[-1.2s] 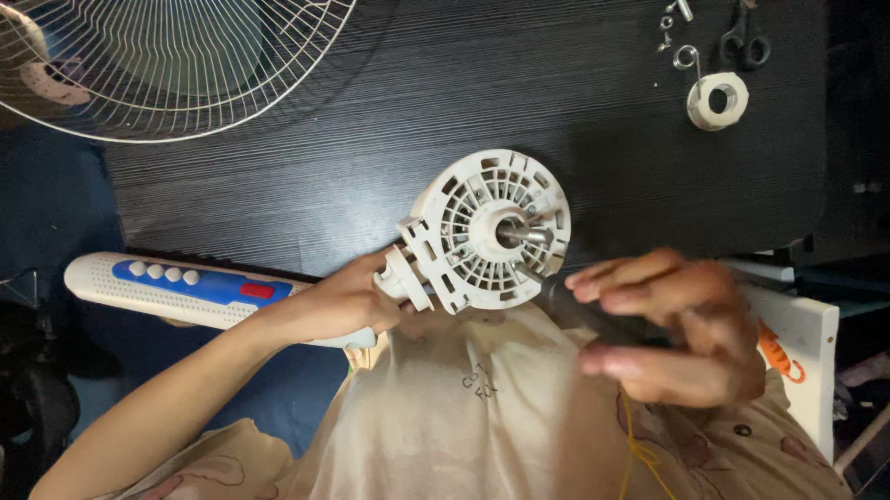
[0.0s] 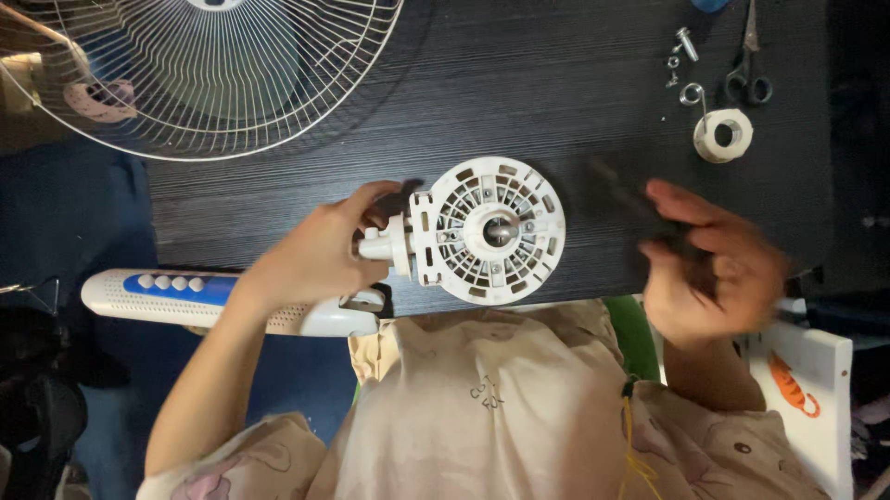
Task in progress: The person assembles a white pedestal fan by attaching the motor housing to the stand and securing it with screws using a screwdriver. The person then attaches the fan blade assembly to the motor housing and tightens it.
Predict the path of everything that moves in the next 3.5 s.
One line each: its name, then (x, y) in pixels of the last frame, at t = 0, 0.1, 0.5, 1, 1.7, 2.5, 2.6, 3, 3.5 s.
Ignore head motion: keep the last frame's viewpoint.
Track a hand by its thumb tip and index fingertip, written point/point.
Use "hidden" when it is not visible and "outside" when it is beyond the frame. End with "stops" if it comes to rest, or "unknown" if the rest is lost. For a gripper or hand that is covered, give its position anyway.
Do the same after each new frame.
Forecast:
black-handled screwdriver: (651, 218) (619, 192) (562, 172) (529, 127) hidden hidden hidden hidden hidden
white fan motor housing: (483, 232) (483, 233) (484, 232) (505, 210) (531, 166) (532, 145) stops
white fan stand column with blue button panel: (222, 301) (222, 301) (223, 306) (224, 284) (235, 242) (240, 218) stops
left hand: (381, 265)/(396, 188) (381, 273)/(376, 189) (402, 280)/(344, 232) (412, 229)/(363, 180) (439, 200)/(391, 139) (459, 259)/(446, 213) (461, 258)/(446, 212) (458, 254)/(443, 211) (454, 254)/(441, 215)
right hand: (652, 240)/(707, 243) (609, 212)/(659, 206) (563, 199)/(592, 196) (550, 197)/(574, 158) (558, 184)/(585, 156) (465, 278)/(458, 237) stops

